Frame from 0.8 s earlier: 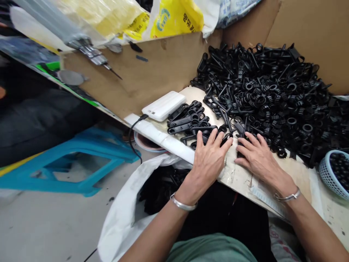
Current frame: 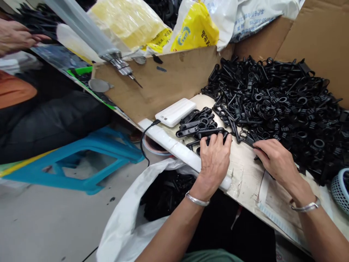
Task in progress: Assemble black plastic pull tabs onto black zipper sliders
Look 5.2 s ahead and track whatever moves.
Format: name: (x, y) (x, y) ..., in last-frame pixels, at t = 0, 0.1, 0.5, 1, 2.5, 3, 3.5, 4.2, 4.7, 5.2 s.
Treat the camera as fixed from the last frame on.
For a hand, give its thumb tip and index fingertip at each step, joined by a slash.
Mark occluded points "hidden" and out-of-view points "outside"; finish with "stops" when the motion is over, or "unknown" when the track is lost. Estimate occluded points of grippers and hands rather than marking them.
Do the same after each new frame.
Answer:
bunch of black plastic pull tabs: (246, 135) (241, 134) (236, 125) (271, 154) (278, 125) (235, 118) (225, 116) (278, 140) (251, 148) (267, 153)
right hand: (256, 149)/(252, 147) (245, 139)/(243, 136) (239, 129)/(238, 126) (281, 144)/(281, 143) (276, 129)/(273, 126) (239, 119)/(234, 110) (221, 116)/(220, 113) (294, 132)/(288, 135) (234, 149)/(232, 142) (271, 139)/(266, 138)

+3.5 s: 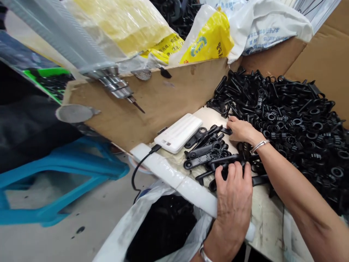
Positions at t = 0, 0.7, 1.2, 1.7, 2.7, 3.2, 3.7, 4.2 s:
bunch of black plastic pull tabs: (234, 134) (294, 165) (272, 178) (286, 182) (269, 160) (286, 174) (281, 175) (310, 186)
left hand: (241, 177)/(248, 163) (244, 172)/(247, 165) (244, 170)/(246, 160) (241, 169)/(245, 163) (241, 169)/(247, 163) (244, 169)/(246, 165) (249, 170)/(246, 164) (255, 172)/(251, 166)
right hand: (231, 135)/(229, 130) (313, 158)/(304, 159) (253, 180)/(248, 169) (289, 166)/(283, 163) (265, 140)/(259, 141) (299, 163)/(289, 151) (268, 159)/(261, 154) (320, 173)/(327, 152)

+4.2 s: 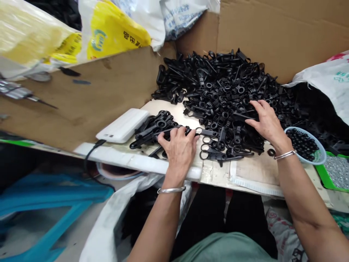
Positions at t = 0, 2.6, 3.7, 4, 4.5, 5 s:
black ring-ended pull tab: hidden (225, 171) (241, 166) (242, 173) (242, 172) (248, 184)
small black ribbed slider: hidden (263, 164) (245, 162) (245, 169) (244, 167) (252, 181)
left hand: (196, 135)/(197, 134) (233, 160)/(228, 147) (244, 173)/(247, 156) (247, 176)/(251, 167) (244, 172)/(247, 160) (254, 189)/(258, 176)
right hand: (247, 120)/(248, 102) (263, 170)/(266, 160) (246, 167)/(244, 159) (249, 175)/(244, 165) (248, 175)/(243, 159) (257, 191)/(252, 174)

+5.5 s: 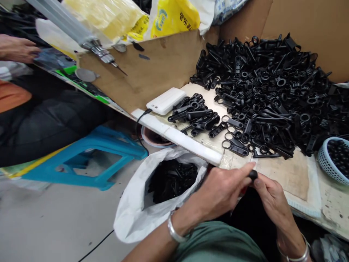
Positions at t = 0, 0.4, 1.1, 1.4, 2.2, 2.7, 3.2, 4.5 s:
black ring-ended pull tab: (249, 177) (185, 106) (177, 111) stops
black ring-ended pull tab: (233, 122) (233, 122) (238, 120) (247, 114) (280, 176) (276, 171) (276, 172) (276, 177)
small black ribbed slider: hidden hidden hidden hidden (317, 150) (311, 156) (305, 171) (284, 174)
left hand: (245, 176)/(253, 161) (185, 106)/(191, 99) (240, 125)/(241, 125) (258, 120)/(254, 115) (287, 187)/(283, 180) (284, 183)/(277, 163) (281, 185)/(280, 164) (279, 192)/(284, 169)
right hand: (254, 177)/(244, 179) (252, 167)/(249, 160) (277, 178)/(272, 173) (281, 179)/(283, 164) (304, 151)/(298, 144) (301, 159)/(296, 156) (296, 173)/(289, 167) (278, 178)/(279, 172)

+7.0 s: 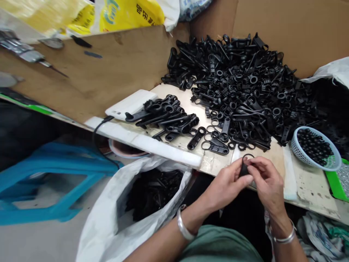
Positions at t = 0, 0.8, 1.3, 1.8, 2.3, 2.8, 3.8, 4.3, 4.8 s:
black ring-ended pull tab: (244, 166) (227, 164) (232, 165) (234, 169) (230, 172) (204, 154) (147, 115) stops
small black ribbed slider: hidden (240, 158) (239, 161) (239, 162) (231, 169) hidden hidden hidden hidden
black ring-ended pull tab: (216, 148) (216, 148) (216, 148) (216, 148) (216, 148) (216, 150) (214, 166) (222, 168) (226, 168)
small black ribbed slider: hidden hidden hidden hidden hidden hidden (243, 152) (252, 158) (230, 162)
right hand: (252, 165)/(252, 159) (242, 162)/(240, 162) (237, 165)/(235, 157) (240, 168)/(238, 159) (231, 169)/(224, 165) (228, 153)/(223, 151) (244, 152)/(241, 147) (250, 160)/(247, 156) (231, 167)/(227, 159)

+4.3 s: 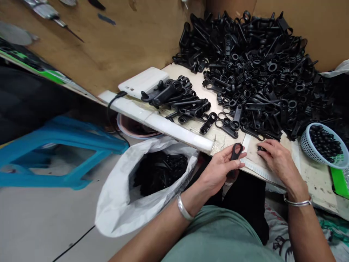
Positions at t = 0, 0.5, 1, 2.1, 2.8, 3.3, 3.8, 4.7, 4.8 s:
black ring-ended pull tab: (235, 154) (237, 154) (243, 161) hidden hidden hidden hidden hidden hidden
small black ribbed slider: (261, 148) (242, 150) (247, 158) hidden hidden hidden hidden hidden hidden
black ring-ended pull tab: (228, 130) (228, 130) (228, 130) (227, 129) (225, 145) (215, 144) (234, 153) (239, 156) (241, 156)
small black ribbed slider: hidden hidden hidden hidden (222, 124) (220, 127) (252, 153) (262, 154) (261, 155)
left hand: (247, 163)/(245, 149) (246, 162)/(250, 148) (249, 166)/(251, 154) (182, 92)/(186, 79) (229, 140)/(232, 138) (223, 147)/(222, 135) (242, 156)/(240, 143) (246, 161)/(242, 144) (247, 162)/(244, 144)
right hand: (259, 150)/(256, 146) (243, 155)/(239, 146) (251, 164)/(248, 153) (232, 137)/(235, 132) (241, 137)/(236, 136) (227, 131)/(220, 127) (254, 156)/(250, 150) (259, 157)/(255, 152) (257, 158)/(253, 150)

